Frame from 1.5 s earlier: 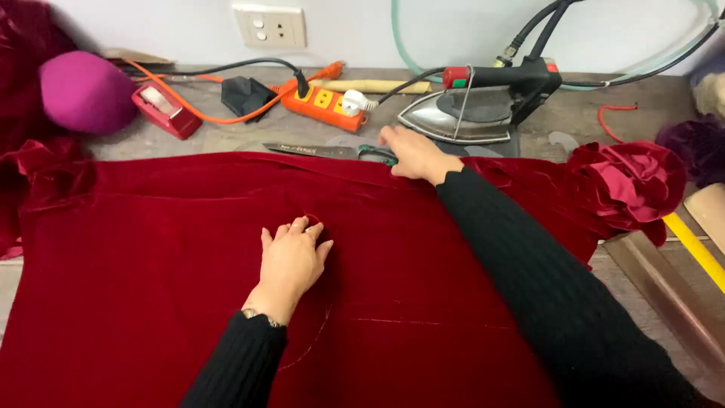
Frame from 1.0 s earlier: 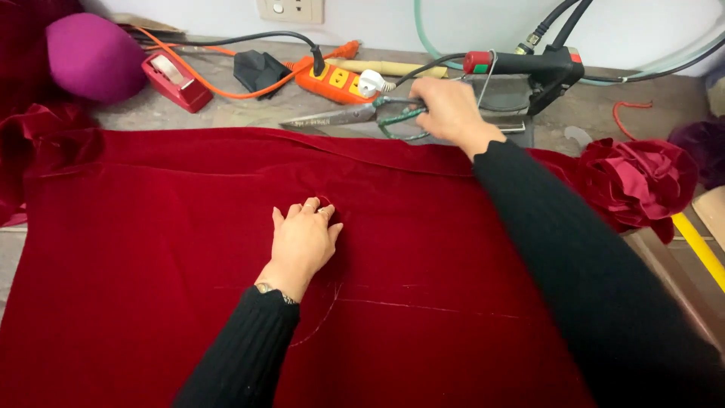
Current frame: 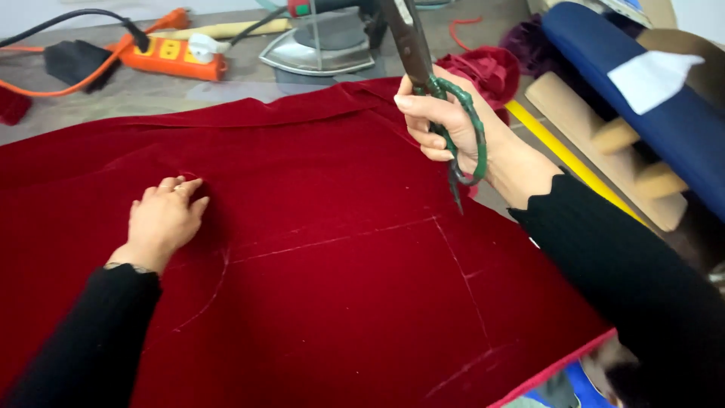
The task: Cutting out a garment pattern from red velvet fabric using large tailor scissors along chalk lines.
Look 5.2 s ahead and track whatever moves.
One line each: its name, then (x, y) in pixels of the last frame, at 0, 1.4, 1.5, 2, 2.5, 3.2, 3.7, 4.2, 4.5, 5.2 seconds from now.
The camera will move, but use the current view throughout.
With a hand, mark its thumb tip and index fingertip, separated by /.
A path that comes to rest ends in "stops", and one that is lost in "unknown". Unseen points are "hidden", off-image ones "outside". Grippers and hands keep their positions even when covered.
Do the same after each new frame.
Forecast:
large tailor scissors with green handle: (428, 85) (504, 126) (501, 128) (483, 134) (489, 145) (554, 207) (597, 266) (589, 300) (600, 348) outside
left hand: (207, 201)/(199, 181) (153, 400)/(109, 378) (157, 404)/(111, 382) outside/(124, 404) outside/(137, 402) (206, 365)/(173, 335) (296, 327)/(278, 294) (441, 359)/(436, 365) (475, 370)/(472, 356) (514, 387)/(506, 371)
right hand: (395, 102)/(402, 102) (479, 129)/(472, 147) (476, 131)/(469, 148) (462, 137)/(457, 155) (466, 147)/(465, 164) (526, 206)/(521, 218) (564, 268)/(569, 279) (552, 307)/(562, 311) (565, 349)/(579, 360) outside

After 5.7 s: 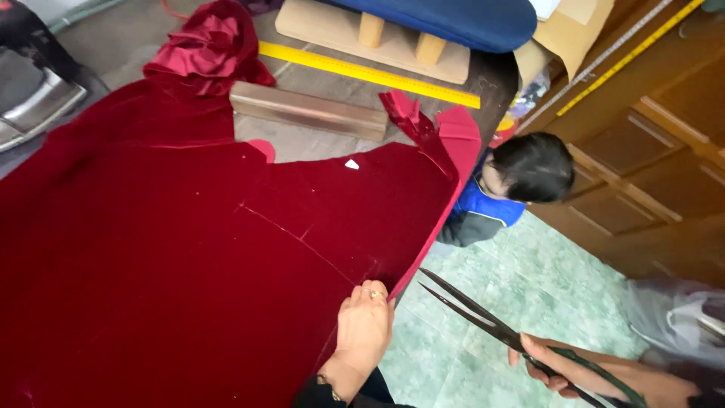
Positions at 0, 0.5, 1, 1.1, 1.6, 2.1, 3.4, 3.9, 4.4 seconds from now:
large tailor scissors with green handle: (512, 339) (492, 344) (472, 335) (471, 333) (469, 323) (466, 331) stops
left hand: (391, 299)/(382, 297) (392, 299)/(384, 299) (352, 302)/(333, 275) (355, 308)/(336, 279) (355, 308)/(335, 278) (348, 287)/(329, 250) stops
right hand: (522, 335)/(510, 374) (492, 340)/(489, 375) (472, 332)/(471, 362) (480, 333)/(459, 351) (476, 327)/(467, 353) (468, 328)/(465, 359) (454, 335)/(468, 353) stops

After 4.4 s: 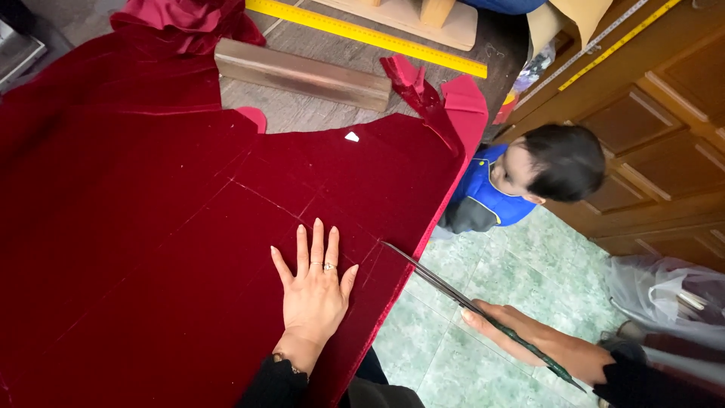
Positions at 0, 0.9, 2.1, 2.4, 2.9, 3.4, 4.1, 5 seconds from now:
large tailor scissors with green handle: (472, 308) (471, 307) (473, 310) (465, 305) (461, 303) (461, 303) (444, 289) (425, 273)
right hand: (461, 314)/(478, 334) (462, 316)/(480, 337) (462, 316)/(486, 332) (452, 312)/(474, 329) (450, 308)/(470, 326) (449, 309)/(473, 326) (430, 294)/(452, 312) (409, 277)/(425, 298)

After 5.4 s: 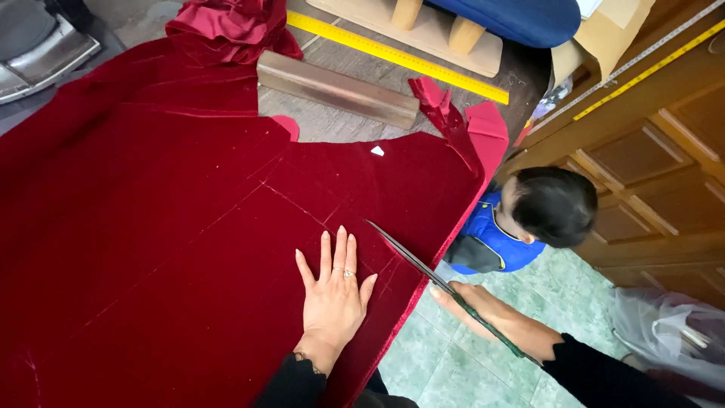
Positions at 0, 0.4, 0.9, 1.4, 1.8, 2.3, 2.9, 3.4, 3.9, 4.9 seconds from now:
large tailor scissors with green handle: (444, 287) (434, 274) (427, 269) (410, 252) (411, 248) (396, 231) (388, 221) (380, 215) (368, 205) (361, 201)
right hand: (432, 290)/(453, 309) (422, 278)/(423, 274) (412, 273)/(440, 291) (396, 253)/(406, 282) (396, 254)/(429, 268) (380, 236)/(410, 251) (372, 226)/(394, 252) (366, 220)/(397, 239) (353, 207)/(379, 234) (341, 203)/(372, 229)

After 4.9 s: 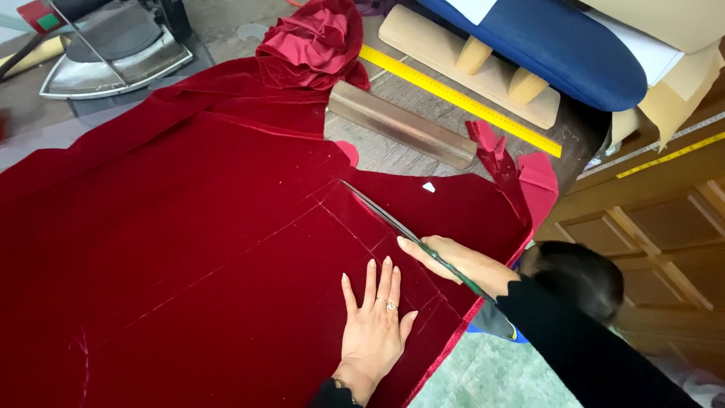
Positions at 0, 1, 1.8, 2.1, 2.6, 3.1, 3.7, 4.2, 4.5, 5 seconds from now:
large tailor scissors with green handle: (415, 239) (415, 235) (405, 230) (409, 230) (462, 196) (432, 133) (435, 93) (457, 114) (438, 117) (412, 125)
left hand: (416, 312)/(396, 268) (417, 311)/(397, 267) (417, 309)/(397, 266) (418, 310)/(399, 266) (420, 312)/(401, 265) (423, 292)/(404, 260) (395, 298)/(376, 274) (399, 221)/(378, 204) (394, 212)/(373, 199) (395, 210)/(374, 197)
right hand: (396, 238)/(422, 268) (403, 237)/(424, 265) (389, 229)/(419, 255) (392, 231)/(406, 238) (451, 209)/(478, 213) (438, 155)/(445, 132) (432, 114)/(442, 94) (455, 116)/(483, 122) (436, 117)/(463, 122) (412, 127)/(436, 126)

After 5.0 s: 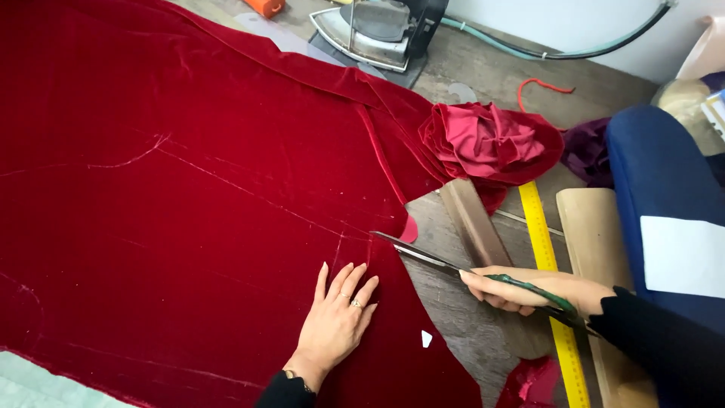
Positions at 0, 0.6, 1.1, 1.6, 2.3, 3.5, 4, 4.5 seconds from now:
large tailor scissors with green handle: (464, 273) (464, 280) (473, 291) (515, 322) outside outside (578, 390) (517, 378)
small white tailor's chalk: (426, 338) (426, 338) (426, 338) (430, 337) (456, 227) stops
red velvet offcut: (425, 372) (425, 372) (425, 372) (425, 372) (425, 372) (471, 393) (464, 309) (428, 68)
left hand: (376, 306)/(376, 278) (375, 305)/(378, 278) (373, 307)/(374, 279) (425, 348)/(428, 326) (449, 293)/(453, 264) outside/(518, 404) (479, 271)/(502, 262) (415, 112)/(431, 84)
right hand: (461, 274)/(483, 300) (456, 280)/(490, 303) (466, 287)/(494, 321) (501, 323)/(498, 355) (537, 404)/outside outside (550, 390)/(559, 392) (495, 378)/(491, 391)

